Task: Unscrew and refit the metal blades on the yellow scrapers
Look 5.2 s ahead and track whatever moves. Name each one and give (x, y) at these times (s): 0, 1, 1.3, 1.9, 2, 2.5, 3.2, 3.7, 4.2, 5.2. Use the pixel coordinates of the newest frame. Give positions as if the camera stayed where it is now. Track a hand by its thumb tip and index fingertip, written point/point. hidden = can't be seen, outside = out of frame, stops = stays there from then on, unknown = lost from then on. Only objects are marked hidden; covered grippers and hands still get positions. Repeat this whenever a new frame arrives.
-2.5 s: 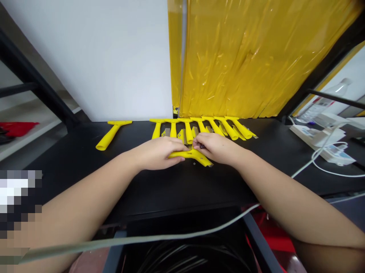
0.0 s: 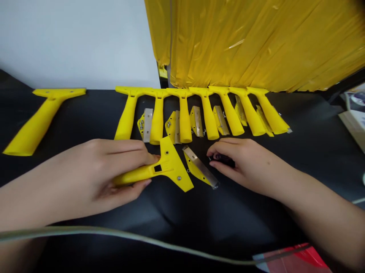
yellow scraper handle without blade: hidden (153, 177) (154, 176) (158, 177) (161, 176) (159, 174) (146, 170) (199, 179) (257, 123) (238, 134)
yellow blade clamp plate: (196, 171) (195, 163) (197, 165) (209, 178) (212, 181) (199, 177) (199, 174) (205, 175) (210, 177) (99, 174)
metal scraper blade: (201, 166) (193, 155) (195, 158) hidden hidden hidden (206, 167) (215, 169) (223, 171) (108, 166)
small dark-handled screwdriver: (224, 160) (216, 169) (223, 171) (228, 177) (221, 179) (218, 172) (229, 155) (224, 189) hidden hidden
right hand: (214, 162)/(209, 160) (210, 176)/(204, 172) (217, 176)/(208, 175) (205, 184)/(204, 170) (198, 190)/(200, 168) (199, 179)/(198, 177) (211, 162)/(209, 161) (196, 217)/(195, 176) (256, 144)/(235, 124) (232, 153)/(227, 139)

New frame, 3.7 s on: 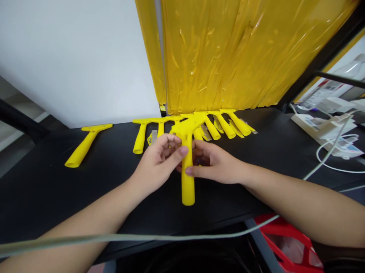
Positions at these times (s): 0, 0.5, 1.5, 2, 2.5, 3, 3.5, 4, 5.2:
yellow scraper handle without blade: (187, 155) (216, 124) (208, 132) (204, 137) (203, 141) (205, 140) (205, 140) (204, 141) (204, 144)
yellow blade clamp plate: (197, 166) (201, 167) (123, 175) (127, 141) (130, 143) (120, 153) (125, 152) (124, 142) (129, 144)
metal scraper blade: (202, 160) (208, 161) (129, 169) (129, 139) (127, 144) (125, 150) (130, 154) (129, 146) (130, 144)
left hand: (189, 149)/(182, 149) (196, 176)/(207, 160) (121, 183)/(130, 167) (124, 144)/(129, 140) (124, 143)/(132, 142) (117, 141)/(123, 141) (128, 147)/(120, 144) (130, 144)/(129, 141) (119, 158)/(120, 155)
right hand: (187, 175)/(185, 157) (217, 135)/(206, 128) (207, 143)/(204, 137) (204, 147)/(202, 142) (202, 151)/(200, 147) (203, 150)/(202, 146) (204, 152)/(202, 146) (204, 156)/(200, 146) (205, 157)/(198, 147)

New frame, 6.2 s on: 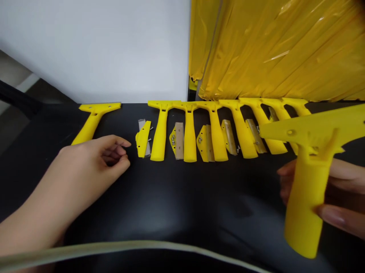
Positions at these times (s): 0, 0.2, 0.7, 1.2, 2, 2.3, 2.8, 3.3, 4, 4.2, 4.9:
yellow scraper handle without blade: (311, 176) (308, 175) (299, 178) (295, 188) (335, 241) hidden (135, 134) (115, 143) (130, 141) (131, 140) (129, 152)
yellow blade clamp plate: (143, 139) (143, 139) (143, 137) (147, 131) (147, 143) stops
left hand: (125, 158)/(128, 151) (127, 157)/(130, 149) (135, 139)/(133, 133) (150, 138)/(146, 128) (133, 135)/(140, 126) (220, 221)/(221, 197) (156, 148)/(142, 123) (122, 147)/(119, 142) (138, 143)/(132, 135) (138, 141)/(131, 130) (164, 155)/(166, 127)
right hand: (305, 204)/(286, 171) (307, 206)/(288, 172) (291, 206)/(280, 178) (285, 207)/(266, 178) (285, 218)/(258, 184) (285, 227)/(263, 188) (246, 158)/(245, 146) (264, 146)/(263, 139) (257, 149)/(257, 146) (257, 148)/(256, 143) (253, 152)/(249, 145)

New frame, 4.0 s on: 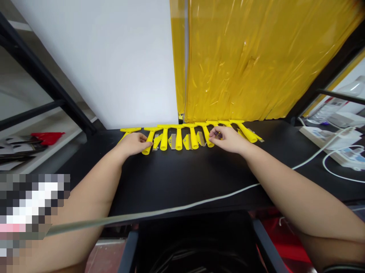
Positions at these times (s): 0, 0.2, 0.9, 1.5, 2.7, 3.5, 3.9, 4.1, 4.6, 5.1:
yellow scraper with fitted blade: (124, 137) (124, 137) (124, 137) (124, 137) (182, 157) (187, 165) stops
small dark-handled screwdriver: hidden hidden hidden hidden (223, 132) (206, 142) (207, 142) (206, 143) (202, 145) (203, 145)
left hand: (152, 144)/(148, 142) (151, 143)/(147, 140) (165, 145)/(167, 135) (163, 144)/(165, 136) (187, 162)/(197, 151) (193, 170)/(201, 167) stops
right hand: (211, 140)/(211, 139) (212, 140)/(211, 138) (211, 142)/(209, 140) (211, 142)/(210, 140) (220, 120)/(221, 114) (202, 143)/(210, 133) (206, 137)/(214, 129) (203, 143)/(210, 132) (200, 143)/(209, 135) (199, 144)/(209, 135)

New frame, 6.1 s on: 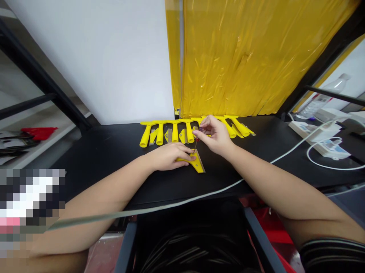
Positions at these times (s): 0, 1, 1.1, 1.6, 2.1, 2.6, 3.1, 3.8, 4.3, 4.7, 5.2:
right hand: (192, 135)/(203, 131) (189, 138)/(201, 134) (188, 136)/(201, 133) (194, 129)/(195, 129) (195, 122)/(196, 132) (196, 120)/(197, 128) (196, 122)/(200, 128) (194, 124)/(198, 128) (195, 122)/(196, 130) (196, 121)/(196, 130) (198, 119)/(195, 129)

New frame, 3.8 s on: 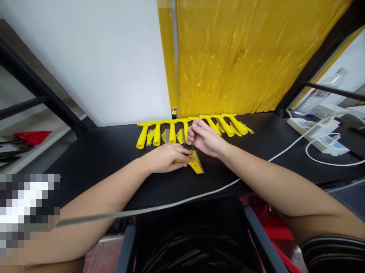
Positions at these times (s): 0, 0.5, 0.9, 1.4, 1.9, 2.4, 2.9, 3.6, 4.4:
small dark-handled screwdriver: (194, 141) (193, 138) (194, 137) (197, 140) (194, 139) (205, 135) (196, 148) stops
right hand: (190, 124)/(195, 128) (191, 122)/(193, 130) (192, 121)/(192, 130) (194, 119)/(191, 129) (192, 126)/(194, 130) (202, 114)/(206, 135) (195, 136)/(198, 143) (190, 153)/(198, 143) (188, 154)/(201, 144)

